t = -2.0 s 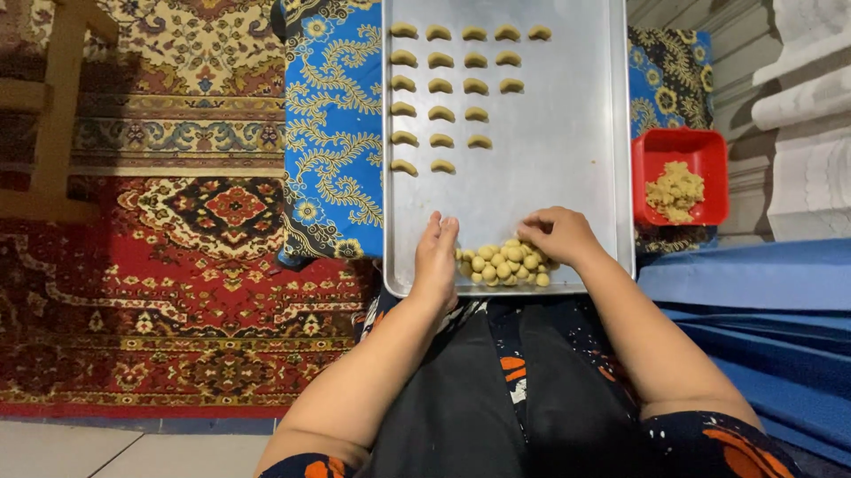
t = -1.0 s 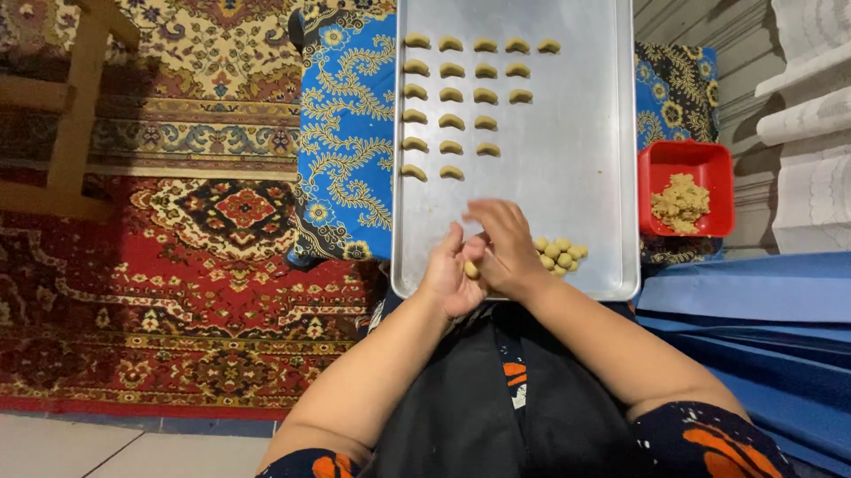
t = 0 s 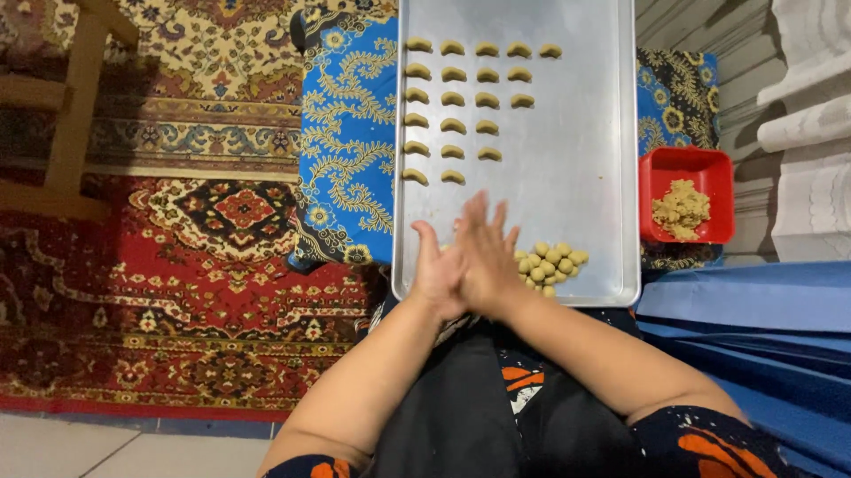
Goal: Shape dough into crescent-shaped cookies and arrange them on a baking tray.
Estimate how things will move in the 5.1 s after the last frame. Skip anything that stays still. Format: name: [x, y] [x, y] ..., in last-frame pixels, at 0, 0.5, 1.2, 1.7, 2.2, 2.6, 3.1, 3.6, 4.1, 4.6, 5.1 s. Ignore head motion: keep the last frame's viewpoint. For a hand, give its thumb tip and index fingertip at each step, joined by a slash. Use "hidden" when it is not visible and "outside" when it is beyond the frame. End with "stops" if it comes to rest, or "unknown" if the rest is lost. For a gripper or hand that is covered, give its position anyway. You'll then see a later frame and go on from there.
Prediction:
small dough piece: hidden hidden hidden hidden hidden hidden hidden [460, 270] [468, 265] [483, 244] [496, 226]
left hand: [411, 215]/[484, 211] [434, 220]/[492, 208] [423, 223]/[483, 212] [418, 218]/[481, 207] [422, 217]/[472, 205] [422, 216]/[481, 200] [421, 213]/[494, 206] [406, 227]/[453, 224] [426, 220]/[441, 221] [468, 232]/[455, 221] [460, 224]/[442, 225]
right hand: [449, 270]/[465, 205] [463, 244]/[489, 181] [460, 247]/[486, 190] [448, 268]/[479, 197] [430, 296]/[458, 213] [443, 254]/[482, 191] [443, 300]/[463, 208] [451, 294]/[454, 252] [462, 274]/[459, 258] [473, 274]/[473, 274] [494, 229]/[495, 218]

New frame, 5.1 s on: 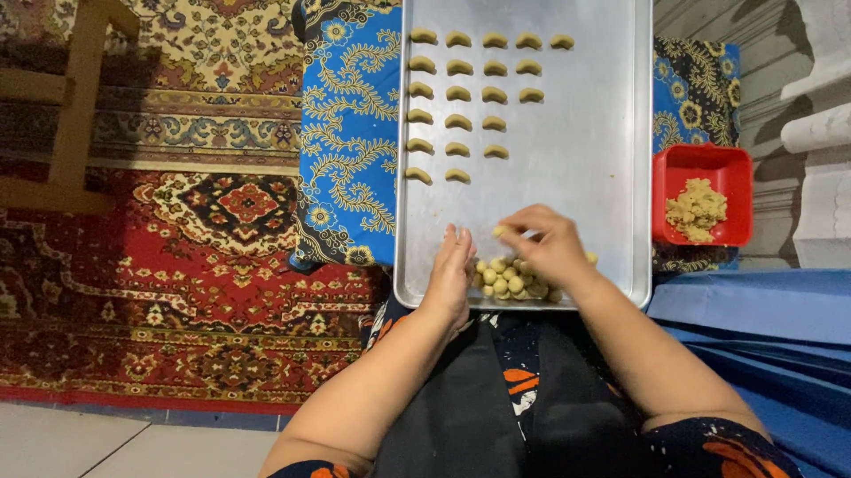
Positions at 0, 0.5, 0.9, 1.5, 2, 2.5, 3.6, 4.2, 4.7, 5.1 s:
small dough piece: [501, 231] [538, 148] [523, 123] stops
left hand: [463, 229]/[446, 228] [460, 232]/[451, 234] [459, 232]/[452, 233] [451, 226]/[450, 223] [462, 238]/[452, 227] [441, 241]/[459, 236] [413, 318]/[443, 239] [406, 235]/[480, 227] [406, 233]/[462, 204] [407, 268]/[465, 237]
right hand: [500, 233]/[501, 222] [535, 154]/[543, 142] [519, 129]/[527, 117] [527, 172]/[552, 142] [562, 261]/[565, 245] [555, 250]/[564, 239] [440, 274]/[440, 215] [428, 263]/[460, 196] [418, 310]/[439, 225] [432, 267]/[458, 204]

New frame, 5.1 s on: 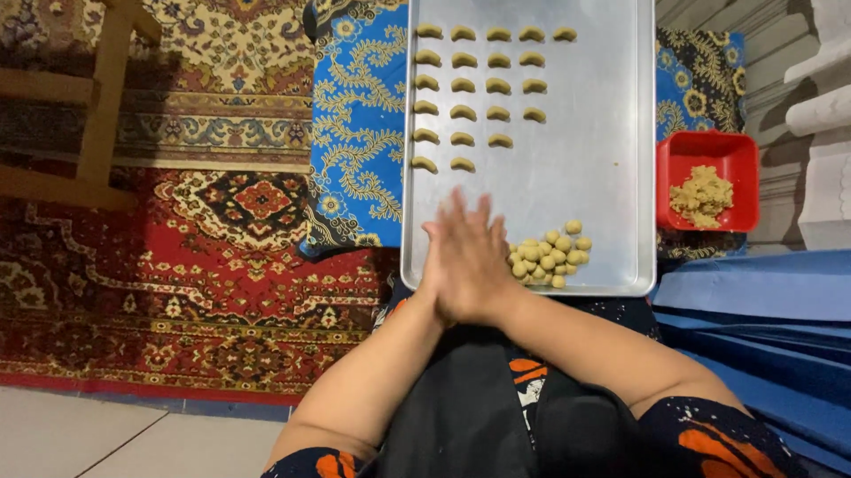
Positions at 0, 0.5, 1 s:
left hand: [421, 247]/[476, 219] [425, 286]/[455, 223] [420, 210]/[491, 205]
right hand: [444, 249]/[470, 189] [444, 287]/[461, 211] [454, 287]/[460, 216]

